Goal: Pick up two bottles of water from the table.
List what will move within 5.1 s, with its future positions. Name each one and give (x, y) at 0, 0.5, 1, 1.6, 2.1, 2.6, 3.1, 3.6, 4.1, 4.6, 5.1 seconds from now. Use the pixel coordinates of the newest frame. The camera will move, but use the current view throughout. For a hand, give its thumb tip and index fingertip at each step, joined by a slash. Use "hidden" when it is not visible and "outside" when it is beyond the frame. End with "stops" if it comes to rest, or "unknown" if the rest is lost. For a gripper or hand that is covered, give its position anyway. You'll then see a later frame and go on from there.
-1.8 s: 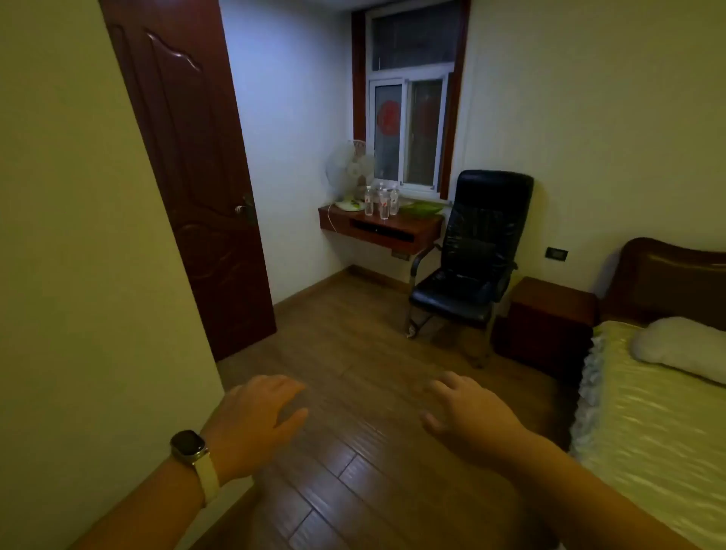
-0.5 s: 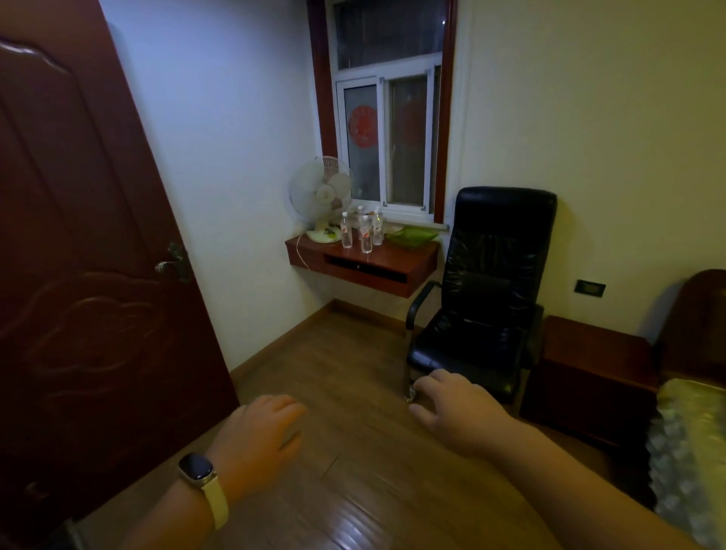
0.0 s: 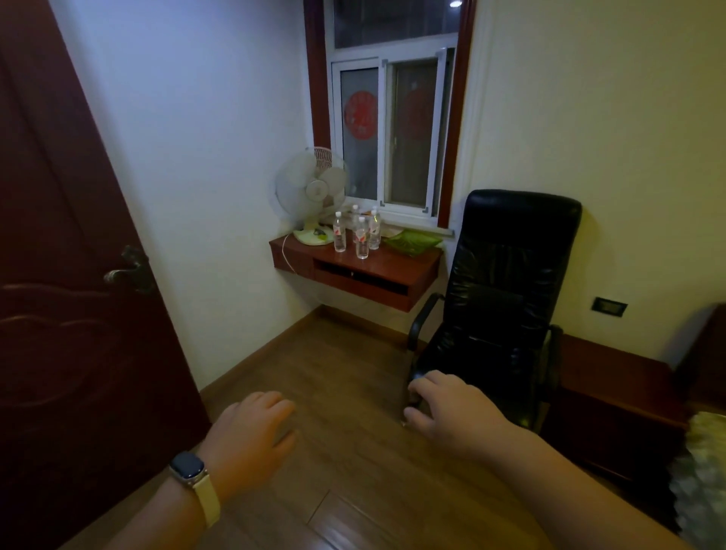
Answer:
left hand: (300, 431)/(295, 422) (285, 316)/(288, 299) (289, 276)/(291, 265) (301, 240)/(302, 230) (294, 230)/(298, 224) (305, 221)/(309, 216) (326, 228)/(327, 226) (333, 232)/(329, 230) (341, 230)/(339, 225) (340, 227)/(339, 223) (343, 217)/(345, 215)
right hand: (397, 407)/(400, 382) (343, 306)/(351, 295) (338, 267)/(342, 258) (343, 232)/(345, 228) (324, 224)/(329, 223) (331, 220)/(339, 220) (349, 229)/(354, 228) (351, 235)/(368, 238) (356, 235)/(362, 234) (353, 229)/(363, 228) (353, 222)/(362, 220)

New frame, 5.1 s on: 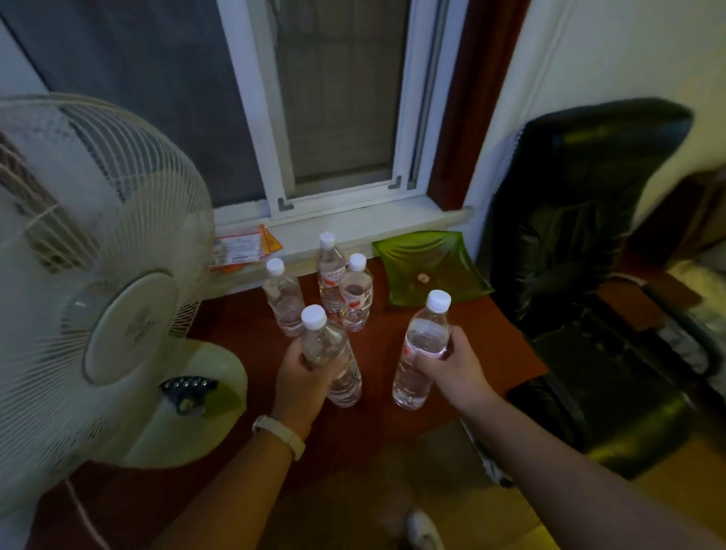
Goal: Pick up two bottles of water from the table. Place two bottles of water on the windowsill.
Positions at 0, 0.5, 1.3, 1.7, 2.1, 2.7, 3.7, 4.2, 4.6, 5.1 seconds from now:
clear water bottle with white cap: (331, 357) (446, 369) outside outside outside outside hidden hidden hidden hidden
clear water bottle with white cap: (422, 352) (544, 391) outside outside outside outside hidden hidden hidden hidden
left hand: (348, 359)/(327, 335) (465, 374)/(450, 340) outside outside outside outside unknown
right hand: (408, 357)/(427, 333) (538, 393)/(567, 368) outside outside outside outside unknown

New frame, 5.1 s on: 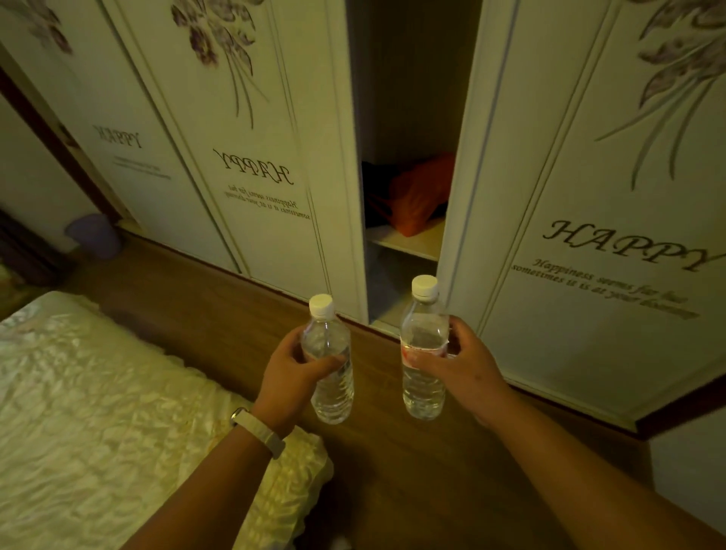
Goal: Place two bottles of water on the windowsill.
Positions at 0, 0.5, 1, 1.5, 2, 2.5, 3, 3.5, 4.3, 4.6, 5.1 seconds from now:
clear water bottle with white cap: (328, 361) (310, 263) (249, 208) (222, 181) (168, 196) (73, 181) (48, 182) (12, 160) outside outside outside
clear water bottle with white cap: (424, 349) (369, 252) (310, 193) (265, 157) (214, 176) (126, 160) (92, 157) (56, 139) outside outside outside
left hand: (343, 360)/(327, 327) (318, 258)/(308, 242) (257, 199)/(242, 194) (229, 179)/(211, 169) (173, 190)/(152, 187) (81, 179)/(61, 170) (53, 178)/(33, 176) (14, 156)/outside outside outside outside
right hand: (407, 350)/(425, 317) (357, 252)/(369, 235) (300, 194)/(306, 181) (257, 156)/(255, 149) (206, 175)/(203, 169) (117, 160)/(118, 154) (85, 157)/(84, 151) (49, 140)/(46, 133) outside outside outside

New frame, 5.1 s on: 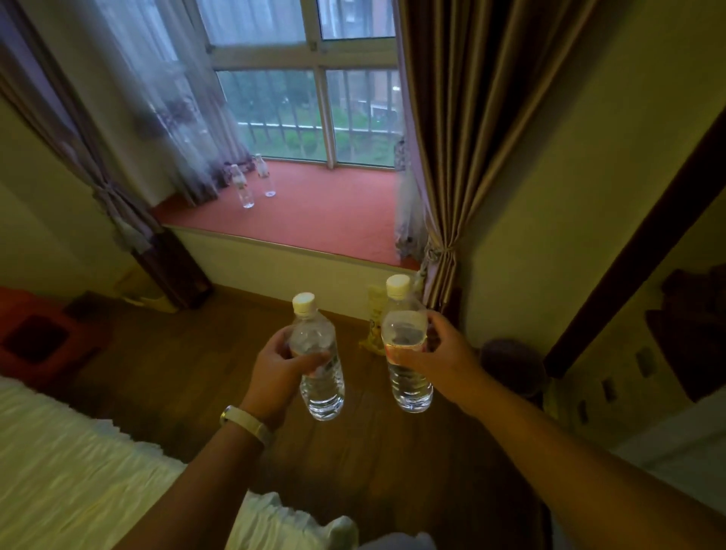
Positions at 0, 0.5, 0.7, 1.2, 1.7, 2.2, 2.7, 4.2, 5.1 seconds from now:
clear water bottle with white cap: (316, 358) (307, 298) (290, 279) (233, 226) (205, 205) (223, 160) (235, 150) (262, 173) (264, 176)
clear water bottle with white cap: (406, 345) (384, 281) (358, 259) (292, 208) (257, 183) (263, 157) (275, 152) (285, 174) (289, 183)
left hand: (324, 355)/(312, 325) (315, 291)/(299, 276) (299, 271)/(284, 262) (240, 222)/(230, 211) (212, 201)/(200, 194) (229, 157)/(220, 152) (240, 149)/(233, 144) (266, 176)/(261, 172) (267, 179)/(262, 175)
right hand: (386, 348)/(406, 314) (371, 283)/(382, 260) (346, 260)/(355, 243) (279, 210)/(288, 198) (249, 182)/(254, 176) (257, 158)/(261, 150) (268, 151)/(273, 145) (277, 173)/(287, 171) (281, 183)/(293, 180)

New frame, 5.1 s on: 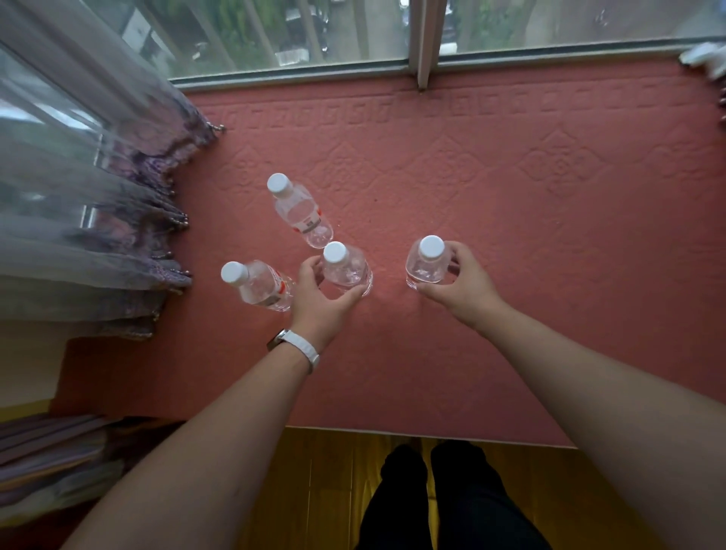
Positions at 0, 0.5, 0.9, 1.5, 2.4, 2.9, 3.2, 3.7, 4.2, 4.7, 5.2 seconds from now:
clear water bottle with white cap: (346, 269) (343, 293) (343, 293) hidden hidden hidden hidden hidden hidden hidden hidden
left hand: (366, 287)/(326, 257) (367, 310)/(360, 276) (583, 439)/(541, 350) unknown
right hand: (416, 286)/(437, 247) (508, 270)/(507, 259) outside/(717, 338) unknown

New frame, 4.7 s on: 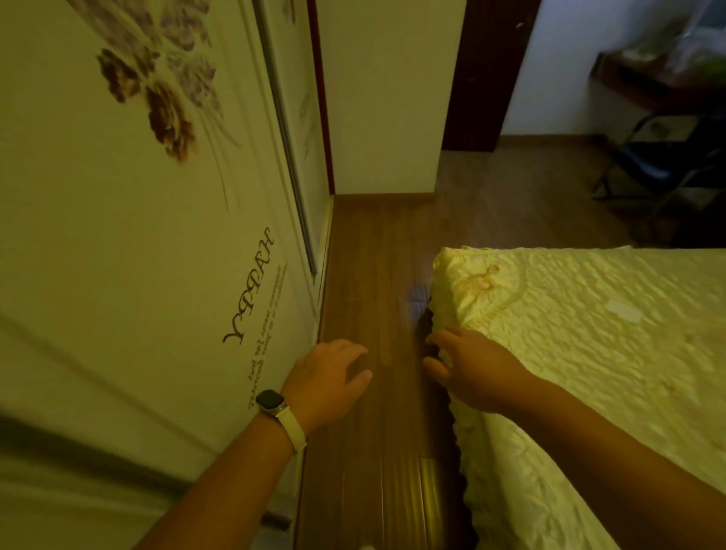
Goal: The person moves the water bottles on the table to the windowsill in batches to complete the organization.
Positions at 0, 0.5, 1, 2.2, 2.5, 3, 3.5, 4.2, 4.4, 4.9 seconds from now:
left hand: (372, 367)/(366, 343) (389, 277)/(389, 263) (412, 191)/(410, 183) (397, 107)/(400, 104) (415, 98)/(417, 96) (455, 77)/(456, 77) (474, 74)/(477, 73) (494, 51)/(498, 51) (505, 52)/(509, 52) (544, 45)/(548, 44)
right hand: (422, 357)/(425, 334) (435, 275)/(439, 269) (447, 190)/(449, 185) (418, 109)/(424, 109) (433, 102)/(438, 102) (469, 81)/(472, 82) (489, 76)/(494, 77) (508, 54)/(513, 56) (519, 54)/(524, 56) (557, 49)/(561, 53)

